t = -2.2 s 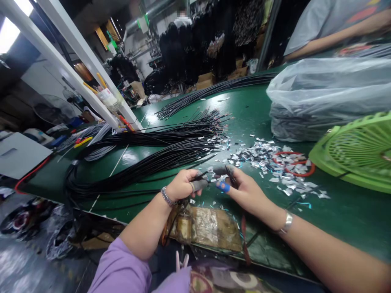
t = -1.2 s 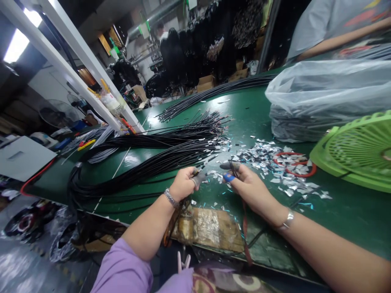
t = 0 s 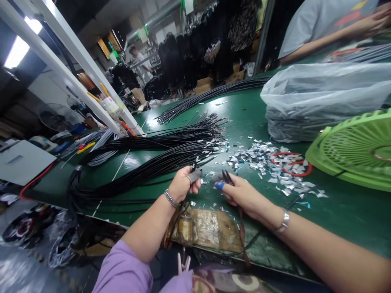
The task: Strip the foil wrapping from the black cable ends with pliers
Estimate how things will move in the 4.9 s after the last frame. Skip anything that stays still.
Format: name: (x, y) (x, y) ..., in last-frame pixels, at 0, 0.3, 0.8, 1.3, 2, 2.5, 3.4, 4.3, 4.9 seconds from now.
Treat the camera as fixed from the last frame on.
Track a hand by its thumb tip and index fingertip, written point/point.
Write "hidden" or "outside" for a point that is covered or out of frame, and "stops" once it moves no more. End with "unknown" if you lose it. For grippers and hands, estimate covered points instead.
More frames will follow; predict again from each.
small black cutting pliers: (228, 178) (225, 177) (227, 175) (227, 175) (240, 171) (228, 182) (228, 180) (231, 173) (230, 181)
small bunch of black cables: (192, 171) (197, 170) (203, 181) (201, 180) (201, 178) (205, 185) (201, 177) (202, 182) (205, 187)
left hand: (203, 169)/(197, 176) (207, 173)/(200, 180) (217, 185)/(207, 182) (209, 184)/(205, 185) (216, 184)/(207, 185) (221, 194)/(208, 193) (213, 183)/(205, 185) (218, 190)/(205, 190) (220, 198)/(210, 194)
right hand: (212, 187)/(213, 184) (213, 180)/(211, 175) (211, 180)/(213, 181) (211, 181)/(215, 180) (224, 172)/(218, 172) (213, 187)/(217, 187) (211, 185)/(210, 183) (218, 183)/(220, 181) (216, 191)/(220, 187)

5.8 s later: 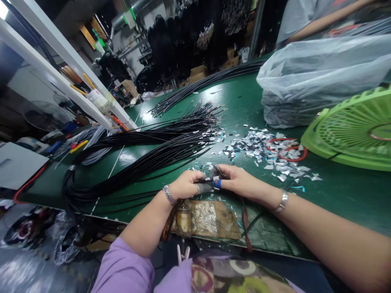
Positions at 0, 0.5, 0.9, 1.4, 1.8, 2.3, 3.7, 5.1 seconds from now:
small black cutting pliers: (221, 173) (223, 165) (224, 166) (225, 177) (225, 167) (227, 170) (220, 181) (217, 180)
small bunch of black cables: (202, 181) (199, 174) (199, 175) (194, 169) (196, 172) stops
left hand: (218, 194)/(207, 189) (214, 183)/(203, 183) (215, 182)/(203, 182) (210, 172)/(199, 175) (211, 176)/(200, 175) (215, 180)/(201, 180) stops
right hand: (210, 184)/(214, 180) (212, 175)/(215, 172) (211, 177)/(215, 171) (222, 181)/(216, 178) (209, 172)/(212, 167) (218, 170)/(217, 170) (222, 177)/(219, 180) (222, 179)/(217, 181)

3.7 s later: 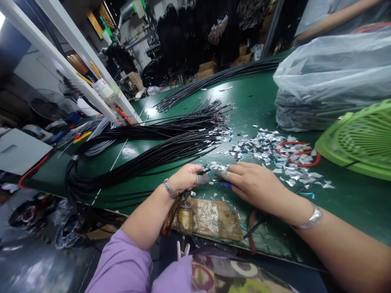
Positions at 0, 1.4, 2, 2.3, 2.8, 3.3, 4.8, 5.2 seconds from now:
small black cutting pliers: (225, 181) (222, 180) (225, 173) (225, 172) (227, 174) (225, 176) (216, 188) (216, 187)
left hand: (219, 181)/(204, 179) (218, 181)/(204, 179) (213, 177)/(204, 177) (216, 177)/(205, 174) (214, 173)/(205, 176) (216, 176)/(206, 178) (202, 183)/(201, 179) (203, 184)/(202, 179)
right hand: (227, 177)/(224, 180) (227, 179)/(221, 181) (223, 174)/(221, 179) (212, 177)/(209, 166) (213, 176)/(207, 167) (212, 177)/(209, 176) (217, 186)/(221, 197) (217, 186)/(225, 198)

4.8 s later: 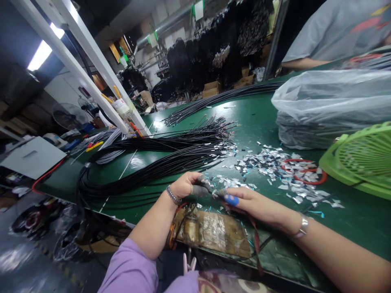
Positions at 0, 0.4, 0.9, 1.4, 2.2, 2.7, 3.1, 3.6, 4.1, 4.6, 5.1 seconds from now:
small black cutting pliers: (222, 199) (223, 199) (221, 199) (223, 194) (225, 187) (228, 204) (227, 204) (228, 184) (232, 180) (232, 179) (235, 178)
small bunch of black cables: (203, 185) (204, 184) (205, 184) (205, 184) (207, 183) (208, 193) (209, 193) (206, 180) (207, 182) (211, 182) (204, 175)
left hand: (209, 194)/(208, 190) (210, 194)/(209, 190) (212, 194)/(209, 190) (211, 194)/(208, 190) (214, 192)/(210, 190) (215, 203)/(213, 200) (216, 204)/(212, 202) (212, 189)/(209, 189) (221, 188)/(212, 188) (215, 185)/(213, 186) (218, 177)/(207, 180)
right hand: (223, 197)/(228, 210) (223, 197)/(231, 210) (221, 198)/(230, 209) (223, 195)/(230, 203) (222, 188)/(228, 199) (225, 208)/(227, 214) (223, 209)/(232, 215) (223, 188)/(218, 190) (222, 182)/(226, 189) (218, 186)/(225, 188) (224, 178)/(227, 187)

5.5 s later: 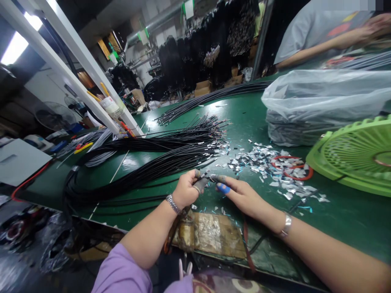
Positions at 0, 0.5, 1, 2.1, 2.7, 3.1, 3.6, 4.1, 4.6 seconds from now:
small black cutting pliers: (222, 184) (221, 184) (223, 183) (223, 182) (220, 185) (222, 185) (230, 185) (232, 185) (228, 187)
left hand: (214, 179)/(204, 182) (213, 182)/(204, 183) (203, 185)/(204, 182) (214, 181)/(204, 183) (208, 183)/(205, 182) (205, 189)/(205, 186) (215, 188)/(207, 188) (216, 188)/(207, 189) (217, 190)/(207, 190)
right hand: (215, 184)/(205, 182) (215, 185)/(205, 183) (215, 184)/(208, 186) (216, 183)/(207, 182) (214, 186)/(208, 187) (212, 186)/(217, 195) (217, 187)/(220, 190) (222, 188)/(216, 182) (218, 191)/(216, 182)

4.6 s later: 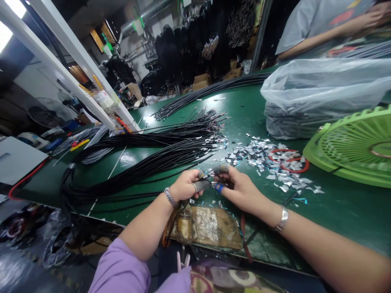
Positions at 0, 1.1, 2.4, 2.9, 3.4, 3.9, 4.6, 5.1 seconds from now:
small black cutting pliers: (225, 181) (221, 178) (225, 177) (225, 176) (214, 178) stops
small bunch of black cables: (202, 179) (204, 184) (200, 175) (193, 168) (196, 169) (196, 170) (195, 168) (197, 172)
left hand: (214, 185)/(205, 185) (217, 194)/(206, 191) (215, 181)/(204, 174) (204, 174)/(203, 170) (204, 177)/(208, 171) (205, 178)/(210, 172) (204, 174)/(200, 177) (209, 176)/(200, 177)
right hand: (215, 185)/(213, 177) (214, 189)/(216, 184) (216, 179)/(217, 183) (216, 176)/(216, 175) (217, 181)/(208, 178) (221, 181)/(209, 182) (218, 181)/(208, 179) (216, 182)/(211, 183)

